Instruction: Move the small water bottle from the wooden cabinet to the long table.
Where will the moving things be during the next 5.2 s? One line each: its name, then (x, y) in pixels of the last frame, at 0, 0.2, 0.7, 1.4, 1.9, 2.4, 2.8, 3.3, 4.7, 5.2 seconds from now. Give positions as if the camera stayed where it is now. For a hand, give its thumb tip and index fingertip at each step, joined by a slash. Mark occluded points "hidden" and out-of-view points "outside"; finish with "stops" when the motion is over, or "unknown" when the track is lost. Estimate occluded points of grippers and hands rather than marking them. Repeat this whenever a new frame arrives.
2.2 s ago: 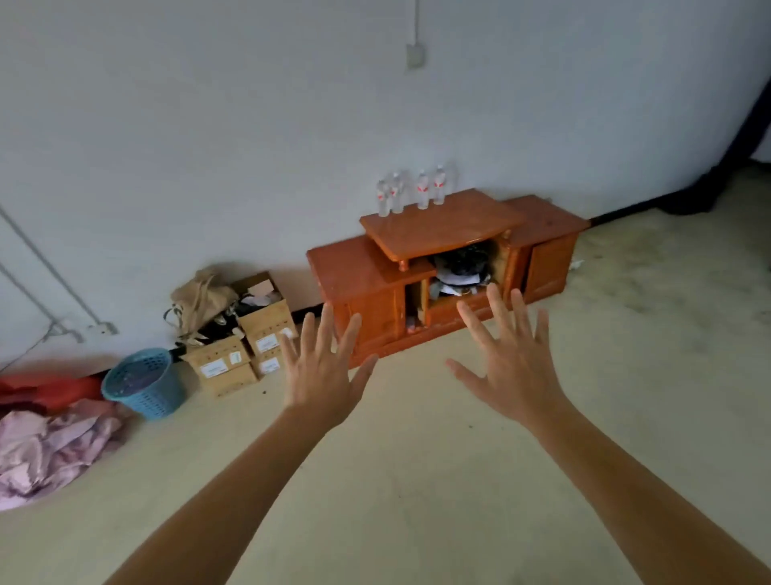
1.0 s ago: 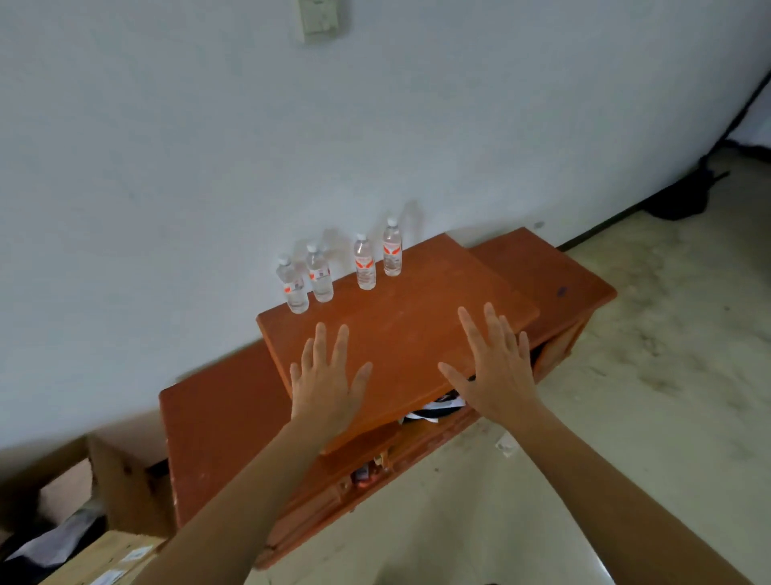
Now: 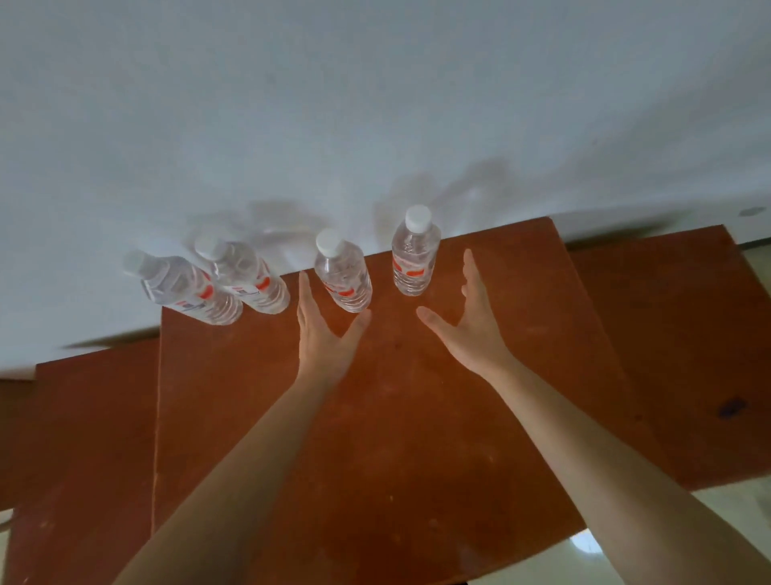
small clear water bottle with red label: (343, 273) (342, 268) (322, 348) outside hidden hidden hidden hidden hidden hidden
small clear water bottle with red label: (414, 252) (414, 252) (428, 328) outside hidden hidden hidden hidden hidden hidden
left hand: (372, 309)/(304, 271) (372, 288)/(315, 256) (344, 360)/(299, 328) outside unknown
right hand: (414, 308)/(466, 248) (402, 288)/(460, 230) (405, 345)/(433, 299) (93, 567)/outside unknown

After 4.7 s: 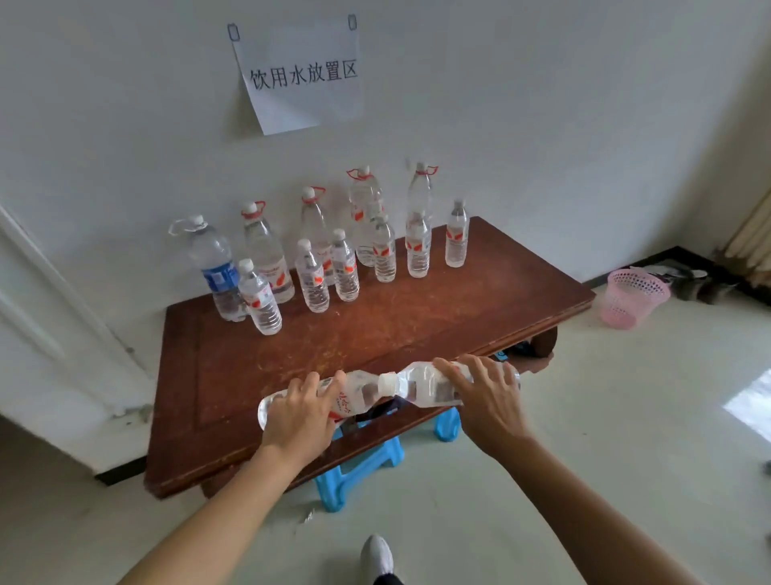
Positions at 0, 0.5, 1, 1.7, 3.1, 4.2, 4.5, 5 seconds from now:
small clear water bottle with red label: (323, 399) (323, 307) (309, 292) (287, 301) hidden hidden hidden hidden
small clear water bottle with red label: (452, 384) (391, 295) (355, 277) (375, 274) hidden hidden hidden hidden
left hand: (321, 448)/(330, 389) (322, 332)/(315, 301) (318, 303)/(297, 289) (306, 297)/(274, 310) outside unknown
right hand: (468, 416)/(441, 365) (398, 312)/(394, 279) (358, 290)/(359, 266) (364, 285)/(384, 266) (162, 579)/(131, 580) unknown

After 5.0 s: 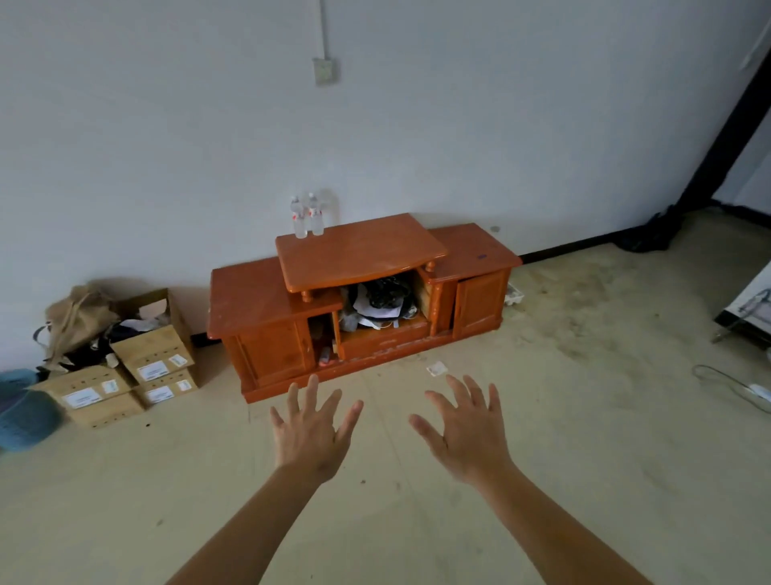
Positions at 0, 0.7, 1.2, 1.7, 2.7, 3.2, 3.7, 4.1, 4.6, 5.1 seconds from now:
small clear water bottle with red label: (299, 217) (299, 217) (299, 217) (299, 217) (300, 219) (287, 213) (223, 203) (182, 254) (197, 568) hidden
small clear water bottle with red label: (314, 215) (314, 215) (314, 215) (314, 215) (326, 215) (324, 198) (279, 176) (223, 185) (129, 375) outside
left hand: (357, 400)/(341, 385) (342, 227)/(329, 251) (301, 199)/(295, 214) (298, 201)/(288, 209) (303, 207)/(299, 213) (301, 200)/(287, 202) (248, 200)/(229, 188) (206, 238)/(181, 216) (219, 500)/(176, 533) unknown
right hand: (416, 411)/(426, 388) (372, 228)/(375, 242) (324, 194)/(334, 204) (313, 203)/(322, 203) (324, 210)/(329, 207) (321, 196)/(326, 193) (281, 180)/(274, 165) (232, 181)/(211, 173) (158, 374)/(105, 363) unknown

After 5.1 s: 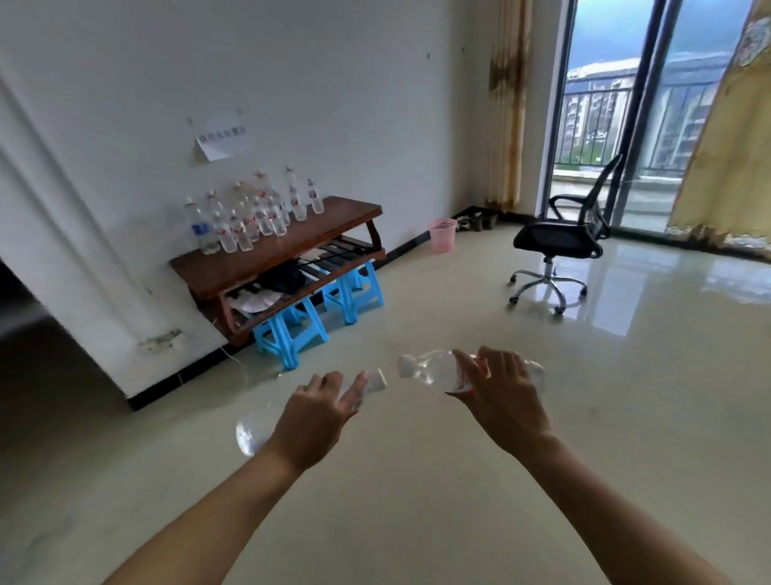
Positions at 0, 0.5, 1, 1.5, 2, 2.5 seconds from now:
small clear water bottle with red label: (307, 414) (247, 312) (240, 250) (241, 225) (255, 211) (261, 217)
small clear water bottle with red label: (472, 372) (348, 270) (316, 219) (294, 201) (294, 198) (292, 205)
left hand: (350, 409)/(356, 374) (259, 306)/(277, 290) (247, 250)/(261, 234) (254, 221)/(253, 209) (262, 206)/(253, 200) (265, 209)/(255, 211)
right hand: (455, 384)/(466, 348) (343, 290)/(333, 260) (319, 233)/(305, 209) (299, 210)/(285, 193) (287, 202)/(289, 191) (287, 203)/(294, 198)

